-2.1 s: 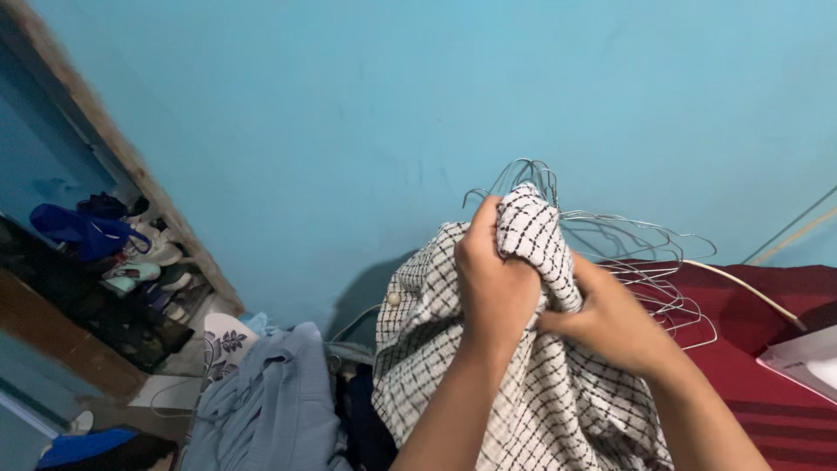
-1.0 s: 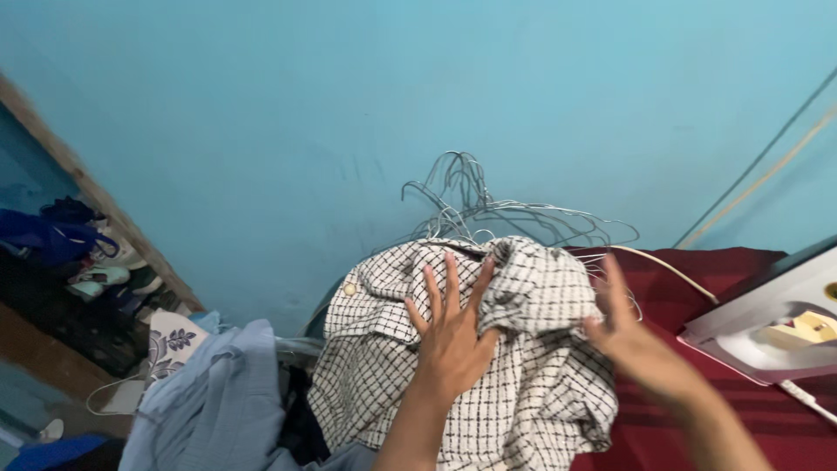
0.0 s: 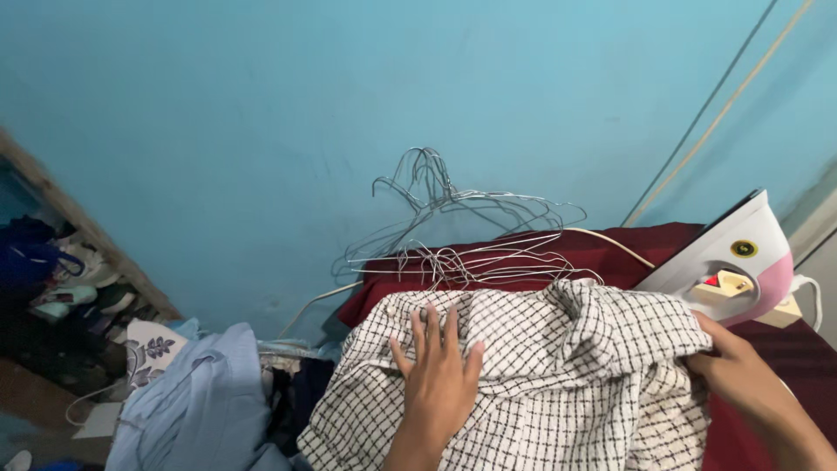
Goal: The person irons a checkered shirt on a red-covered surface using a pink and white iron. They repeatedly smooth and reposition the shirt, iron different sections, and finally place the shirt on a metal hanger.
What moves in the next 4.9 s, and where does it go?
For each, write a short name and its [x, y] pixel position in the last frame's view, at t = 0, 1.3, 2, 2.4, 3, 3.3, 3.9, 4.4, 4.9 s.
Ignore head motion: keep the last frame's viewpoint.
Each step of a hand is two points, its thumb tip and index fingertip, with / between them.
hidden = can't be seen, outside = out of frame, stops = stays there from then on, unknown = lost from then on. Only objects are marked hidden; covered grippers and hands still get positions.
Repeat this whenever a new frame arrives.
black and white checkered shirt: [523, 379] [524, 392] [529, 405] [531, 396] [537, 377] [562, 368] [552, 360] [547, 367] [562, 370]
bunch of wire hangers: [471, 255] [471, 255] [471, 255] [471, 255] [470, 216] [476, 215] [462, 211] [463, 214] [456, 214]
left hand: [482, 341]/[448, 307] [458, 318]/[444, 295] [461, 338]/[447, 320] [434, 321]/[418, 305] [430, 261]/[426, 257] [436, 275]/[428, 266] [435, 278]/[431, 277] [446, 272]/[444, 271] [429, 250]/[420, 242]
right hand: [680, 354]/[667, 312] [678, 397]/[644, 359] [628, 359]/[652, 342] [633, 361]/[654, 348] [631, 357]/[658, 333] [443, 318]/[466, 287] [394, 348]/[384, 333] [353, 363]/[348, 341] [387, 389]/[385, 371]

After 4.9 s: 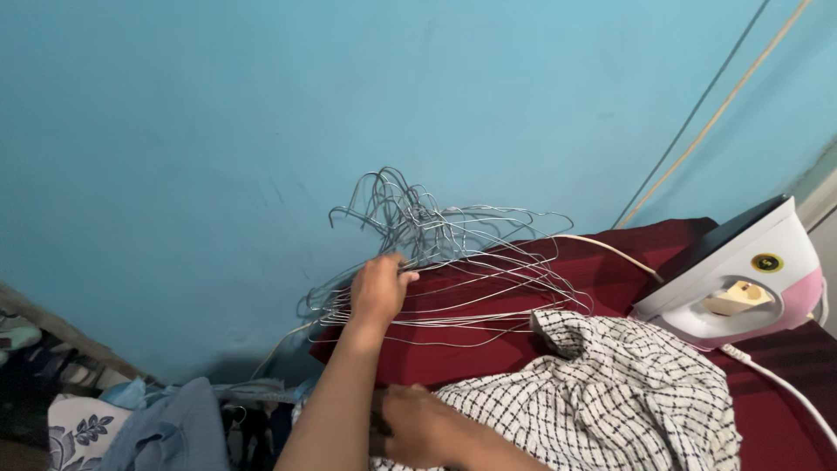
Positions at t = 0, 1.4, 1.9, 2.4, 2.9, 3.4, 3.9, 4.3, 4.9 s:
black and white checkered shirt: [575, 406] [550, 446] [559, 458] [541, 438] [553, 433] [516, 451] [508, 456] [500, 468] [465, 363]
light blue garment: [167, 432] [167, 432] [167, 432] [167, 432] [167, 432] [167, 432] [167, 432] outside outside
left hand: [415, 275]/[404, 266] [494, 326]/[477, 328] [528, 400]/[519, 393] [515, 365]/[510, 341] [422, 316]/[447, 302] [424, 324]/[431, 317] outside [258, 428]/[268, 441] [253, 411]/[264, 428]
right hand: [381, 447]/[377, 423] [504, 317]/[517, 277] [594, 328]/[607, 322] [558, 290]/[537, 304] [642, 260]/[620, 259] [560, 355]/[607, 309] [555, 385]/[592, 329] [553, 389]/[587, 335] [346, 447]/[344, 428]

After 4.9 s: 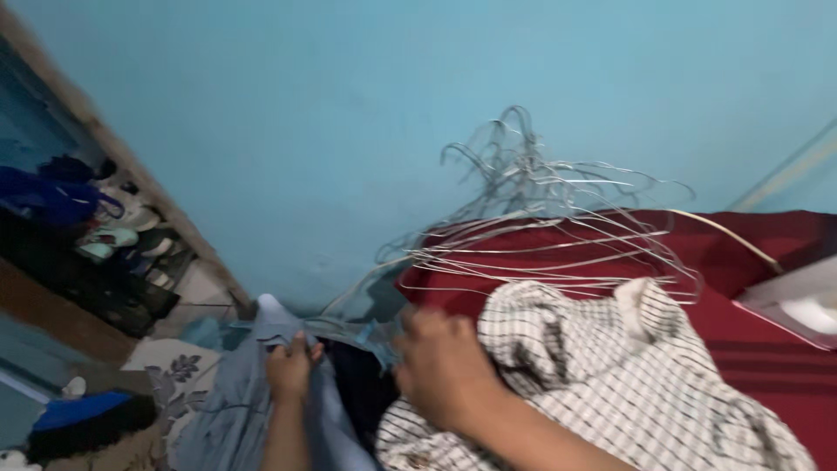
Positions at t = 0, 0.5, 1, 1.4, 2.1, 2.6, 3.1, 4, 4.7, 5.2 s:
light blue garment: [262, 399] [249, 378] [214, 371] [223, 338] [226, 340] [252, 343] [250, 342] [353, 355] [339, 368] [337, 376]
white floral-print cloth: [177, 379] [177, 379] [177, 379] [177, 379] [177, 379] [177, 379] [188, 293] [272, 350] [247, 357] [240, 363]
blue-trimmed laundry bag: [353, 366] [353, 366] [343, 345] [357, 313] [351, 321] [351, 321] [351, 321] [369, 319] [364, 327] [367, 336]
left hand: [300, 332]/[308, 348] [313, 319]/[322, 334] [291, 312]/[303, 331] [292, 261]/[287, 278] [319, 270]/[302, 273] [195, 340]/[149, 368] [248, 338]/[223, 327] [363, 388]/[329, 355] [343, 369]/[281, 354] [330, 356]/[270, 348]
right hand: [404, 369]/[402, 353] [364, 454]/[367, 420] [405, 342]/[405, 334] [404, 272]/[407, 271] [365, 396]/[332, 370] [365, 391]/[343, 357] [360, 408]/[335, 360] [379, 332]/[383, 311] [379, 326]/[376, 316] [388, 302]/[382, 298]

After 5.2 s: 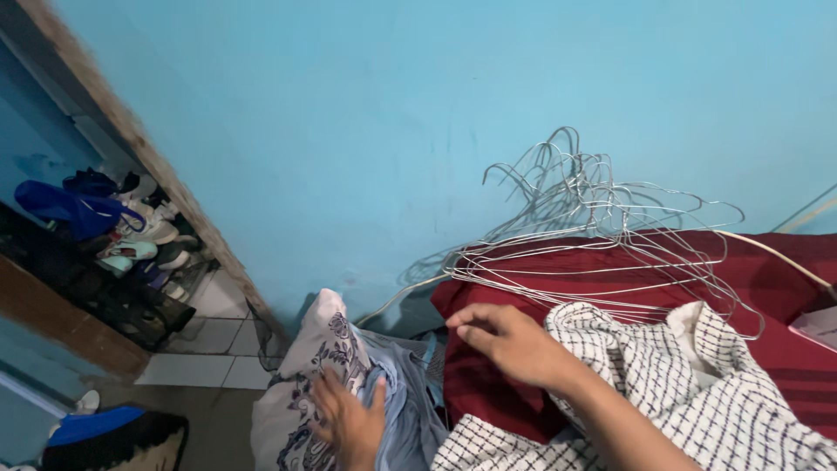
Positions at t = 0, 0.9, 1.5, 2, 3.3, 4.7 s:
black and white checkered shirt: [667, 399] [667, 399] outside outside [666, 439] [632, 419]
light blue garment: [399, 406] [409, 463] stops
white floral-print cloth: [307, 386] [347, 420] stops
left hand: [384, 380]/[325, 368] [591, 306]/[563, 308] [573, 335]/[561, 330] [593, 293]/[577, 216] [636, 361]/[612, 361] [639, 372]/[612, 363]
right hand: [464, 333]/[455, 328] [637, 284]/[631, 271] [707, 386]/[696, 323] outside [771, 360]/[792, 365] outside

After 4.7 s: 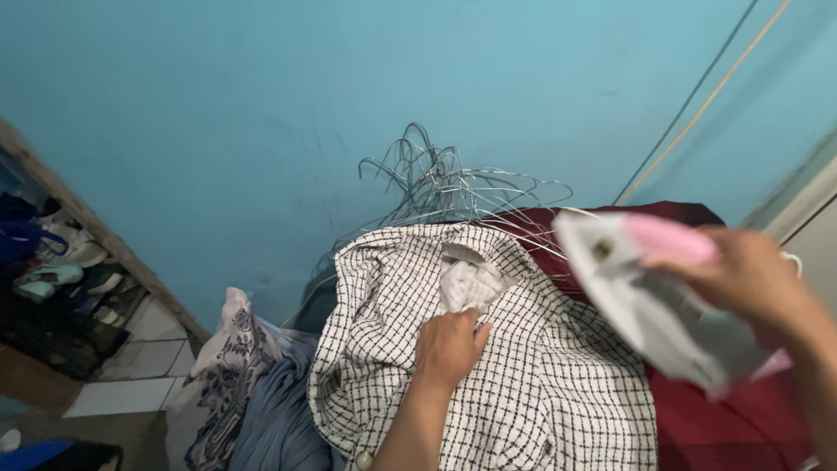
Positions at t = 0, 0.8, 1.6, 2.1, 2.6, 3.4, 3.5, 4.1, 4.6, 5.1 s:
black and white checkered shirt: [484, 360] [484, 360] [484, 360] [476, 367] [454, 364] stops
pink and white iron: [660, 301] [607, 372] [605, 363] [581, 364] [581, 368] [569, 357] [589, 368] [593, 374] [564, 328] [571, 343]
left hand: [490, 325]/[474, 321] [477, 320]/[464, 327] [469, 336]/[456, 321] [449, 350]/[440, 347] [449, 334]/[440, 330] [430, 323]/[427, 304] [428, 321]/[426, 304] stops
right hand: [647, 270]/[677, 260] [571, 354]/[599, 334] [573, 349]/[599, 326] [574, 365]/[571, 304] [556, 361]/[570, 325] [548, 350]/[556, 313] [572, 361]/[570, 320] [564, 357]/[580, 325] [537, 307]/[566, 289] [543, 318]/[571, 296]

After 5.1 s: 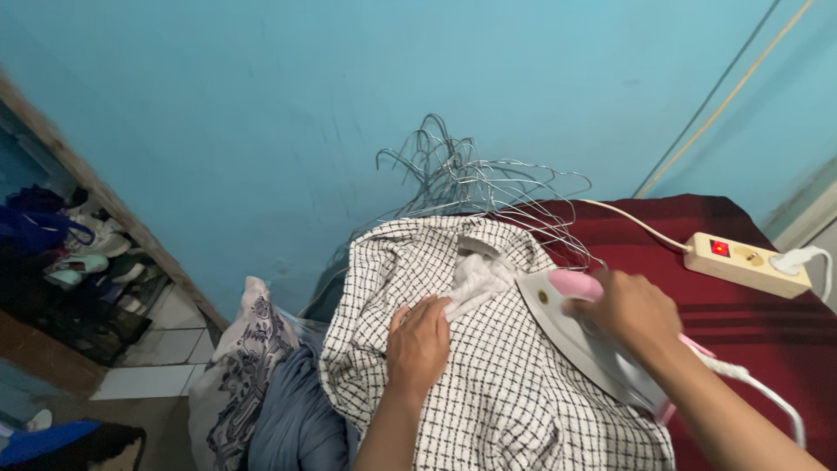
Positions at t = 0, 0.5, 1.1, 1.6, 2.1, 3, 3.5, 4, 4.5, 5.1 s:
pink and white iron: [595, 336] [591, 350] [651, 389] [573, 359] [524, 328] [506, 328] [679, 311] [737, 257] [740, 272] [745, 279]
left hand: [442, 316]/[445, 301] [442, 316]/[443, 305] [442, 317]/[443, 306] [435, 313]/[424, 286] [416, 324]/[387, 299] [412, 332]/[385, 304] [409, 332]/[384, 306] [410, 333]/[385, 307] [405, 331]/[382, 305] [387, 310]/[388, 293]
right hand: [563, 311]/[593, 290] [559, 325]/[584, 300] [618, 375]/[652, 355] [542, 346]/[562, 311] [495, 312]/[517, 288] [475, 318]/[493, 291] [665, 292]/[680, 272] [749, 266]/[750, 253] [781, 285]/[781, 282] [502, 312]/[497, 290]

